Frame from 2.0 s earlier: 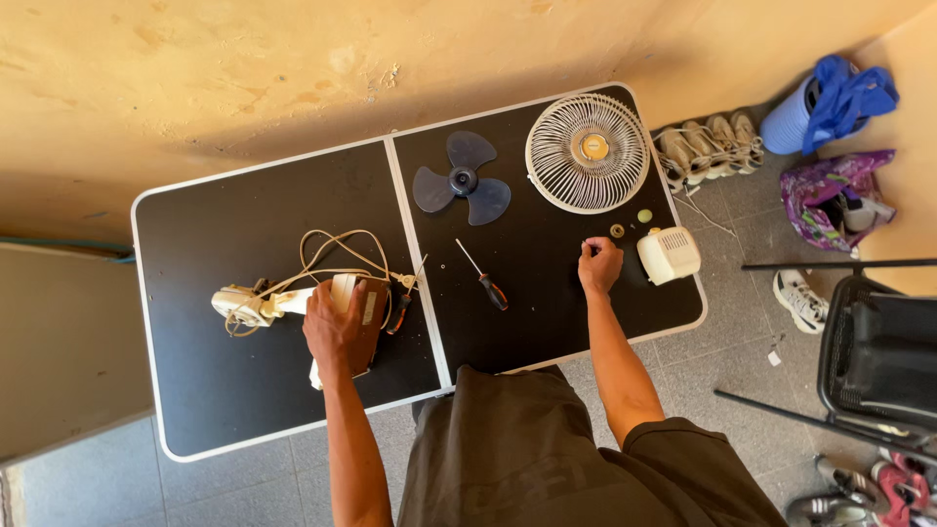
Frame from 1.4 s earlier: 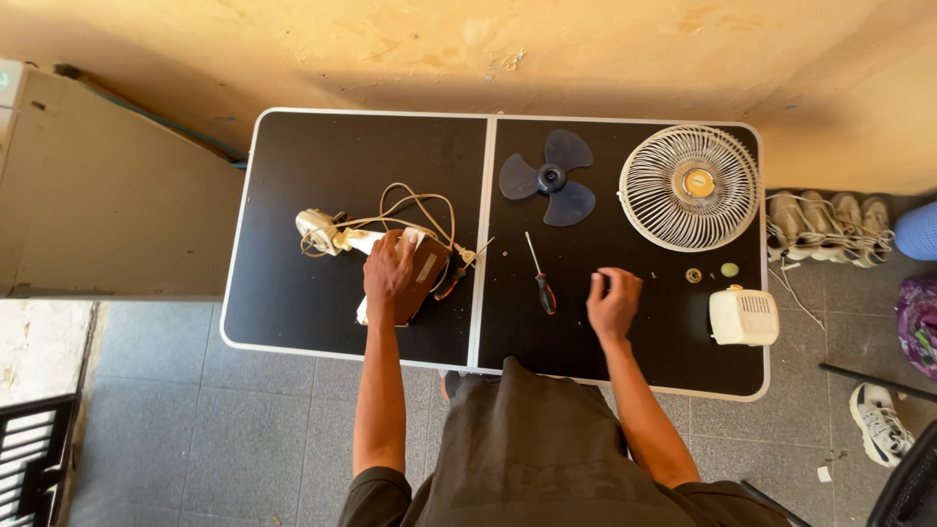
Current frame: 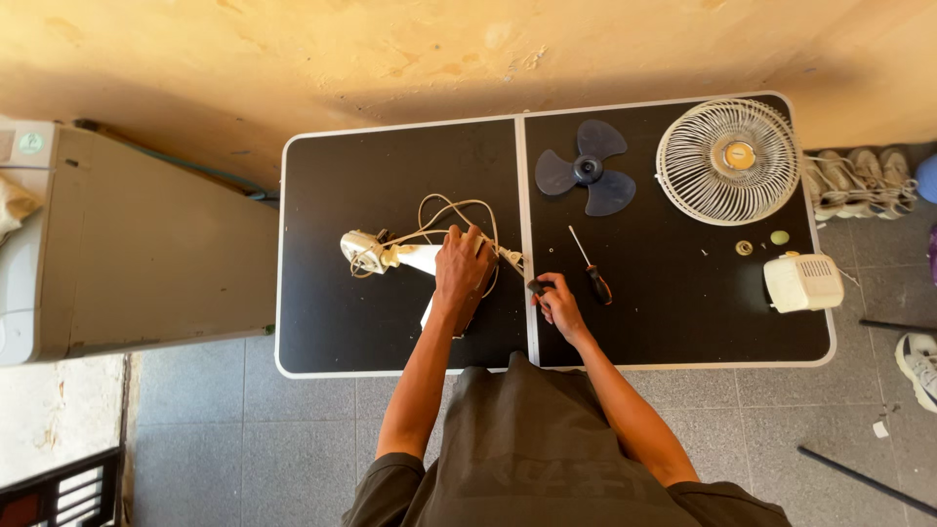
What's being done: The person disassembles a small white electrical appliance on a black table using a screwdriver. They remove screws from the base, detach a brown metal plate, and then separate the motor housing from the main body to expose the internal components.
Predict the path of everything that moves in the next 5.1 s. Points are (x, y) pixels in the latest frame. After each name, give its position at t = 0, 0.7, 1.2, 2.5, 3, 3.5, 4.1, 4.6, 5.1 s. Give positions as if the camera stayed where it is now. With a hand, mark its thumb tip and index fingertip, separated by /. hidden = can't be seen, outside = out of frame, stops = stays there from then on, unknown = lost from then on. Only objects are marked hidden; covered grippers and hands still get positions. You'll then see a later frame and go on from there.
thick black and orange screwdriver: (534, 285) (535, 288) (536, 286) (541, 283) (542, 285) (543, 282) (545, 284) (547, 284) (553, 272)
right hand: (542, 294)/(538, 282) (533, 292)/(533, 287) (533, 289)/(534, 284) (537, 288)/(537, 283) (538, 287)/(537, 282) (539, 286)/(538, 279) (545, 277)/(534, 286) (540, 290)/(538, 279) (558, 262)/(561, 262)

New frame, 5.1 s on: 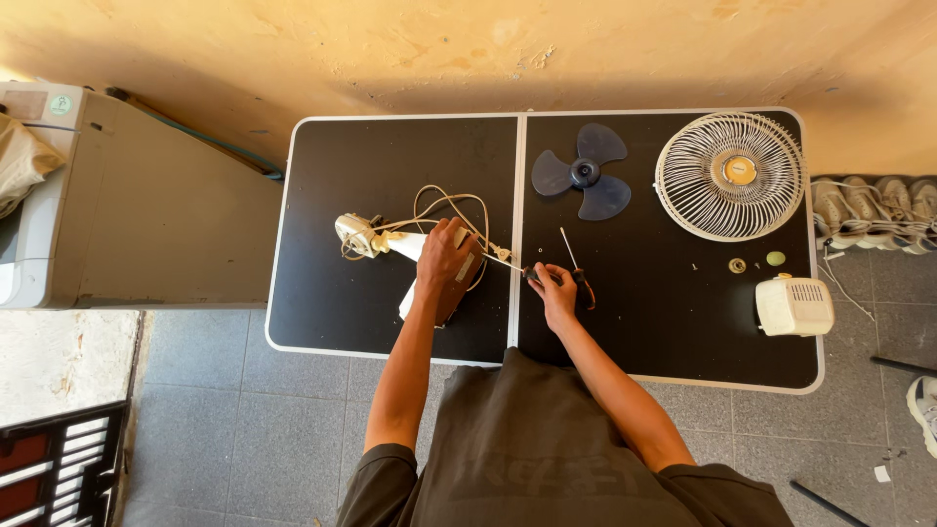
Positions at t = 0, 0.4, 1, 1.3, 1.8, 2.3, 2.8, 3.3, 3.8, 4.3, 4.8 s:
right hand: (540, 265)/(545, 266) (537, 274)/(536, 283) (541, 272)/(541, 276) (527, 284)/(543, 265) (534, 276)/(541, 272) (537, 271)/(528, 284) (525, 277)/(531, 269) (533, 271)/(534, 276) (538, 269)/(535, 273) (537, 269)/(532, 275) (529, 295)/(530, 273)

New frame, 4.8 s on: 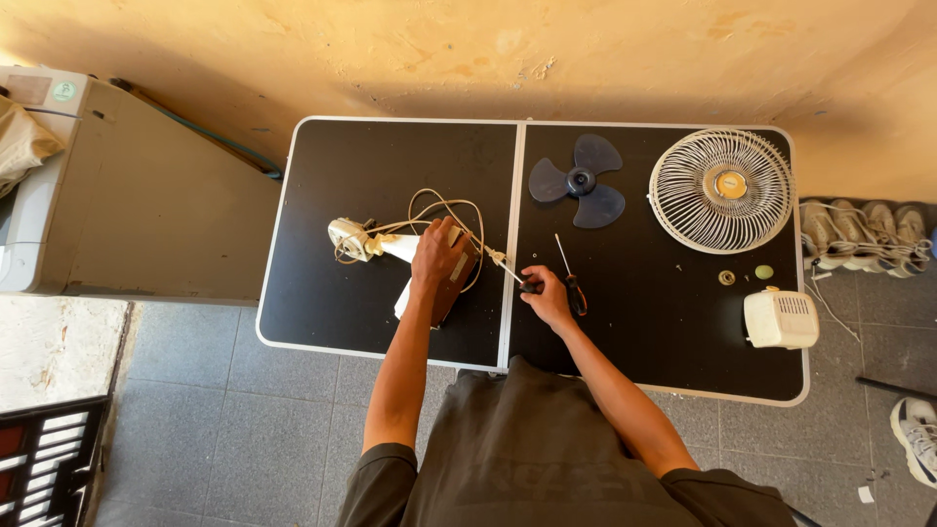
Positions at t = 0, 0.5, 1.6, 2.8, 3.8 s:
thick black and orange screwdriver: (524, 284) (502, 276) (513, 278) (513, 278) (526, 275)
small metal screw: hidden hidden (541, 261) (686, 276) (686, 276)
left hand: (469, 235)/(455, 227) (466, 236)/(450, 229) (456, 239)/(441, 234) (442, 260)/(423, 246) (431, 291)/(421, 239)
right hand: (523, 298)/(525, 277) (485, 266)/(491, 265) (536, 265)/(537, 264) (681, 293)/(698, 282) (521, 283)/(534, 271)

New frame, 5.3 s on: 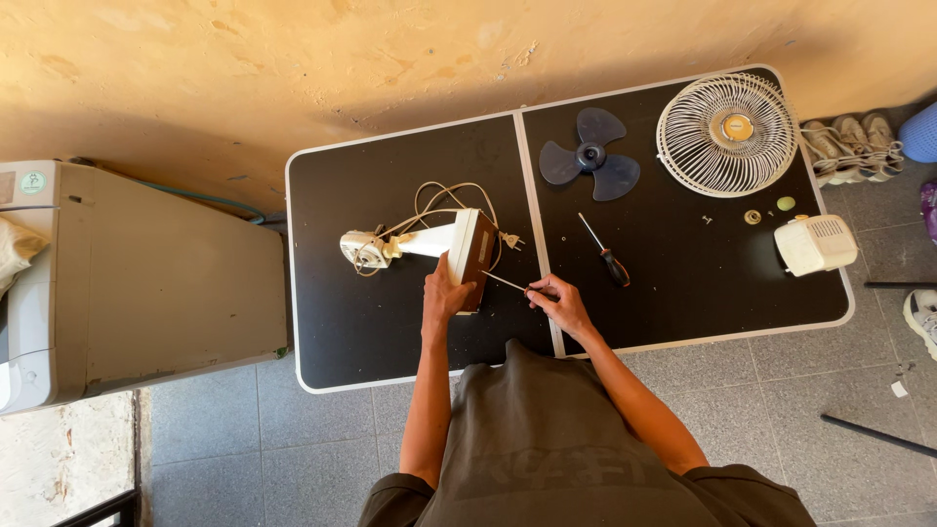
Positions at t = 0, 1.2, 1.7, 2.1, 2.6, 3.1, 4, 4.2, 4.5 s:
thick black and orange screwdriver: (531, 291) (534, 286) (534, 278) (534, 274) (535, 279) (534, 284) (537, 283) (533, 286) (551, 270)
right hand: (530, 294)/(531, 291) (529, 296)/(533, 284) (544, 268)/(551, 263) (544, 270)/(546, 270) (555, 268)/(544, 280) (547, 278)/(542, 279) (541, 293)/(544, 276) (541, 284)/(539, 278) (548, 285)/(554, 273)

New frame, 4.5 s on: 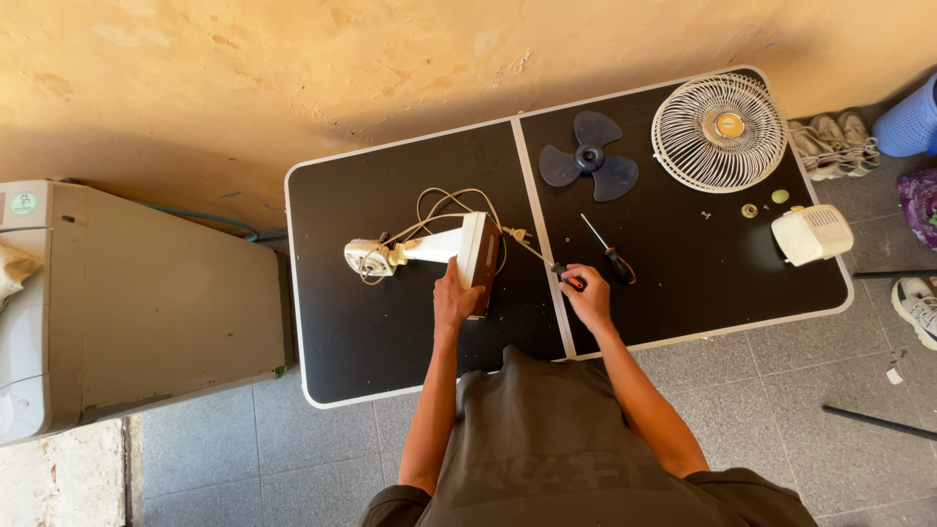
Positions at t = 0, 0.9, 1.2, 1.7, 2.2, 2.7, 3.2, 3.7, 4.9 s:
white fan body with brown base plate: (442, 247) (437, 253) (439, 253) (437, 254) (441, 251) (451, 241) (452, 236) (457, 237) (439, 228)
thick black and orange screwdriver: (559, 269) hidden hidden hidden (500, 284) (500, 284) (500, 284) (500, 284) (539, 287)
small metal screw: hidden hidden hidden (485, 282) (647, 267) (717, 229) (715, 218) hidden (714, 214)
left hand: (482, 287)/(459, 254) (480, 292)/(458, 264) (479, 292)/(458, 263) (477, 295)/(456, 264) (483, 289)/(459, 261) (494, 273)/(467, 252) (497, 270)/(468, 253) (497, 250)/(465, 249) (480, 259)/(452, 232)
right hand: (560, 283)/(565, 271) (486, 272)/(485, 283) (489, 270)/(488, 282) (486, 282)/(488, 278) (642, 261)/(644, 261) (714, 226)/(718, 226) (714, 219)/(717, 217) (699, 213)/(706, 205) (546, 289)/(546, 278)

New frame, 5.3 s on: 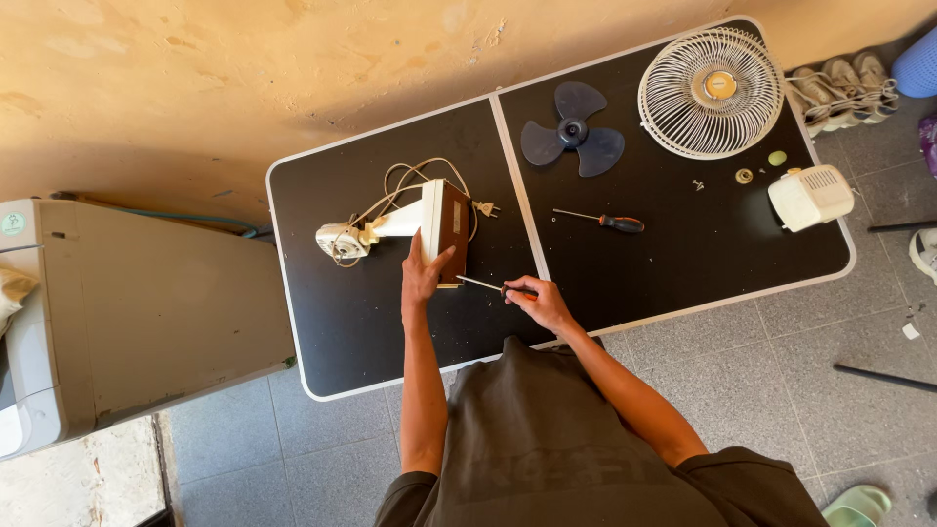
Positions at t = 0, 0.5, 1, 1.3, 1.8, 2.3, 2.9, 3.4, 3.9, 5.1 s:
right hand: (509, 292)/(504, 286) (508, 295)/(504, 291) (508, 300)/(506, 291) (508, 303)/(506, 295) (519, 277)/(507, 284) (508, 277)/(504, 291) (502, 299)/(501, 285) (518, 276)/(528, 267) (517, 283)/(518, 299) (516, 295)/(519, 286)

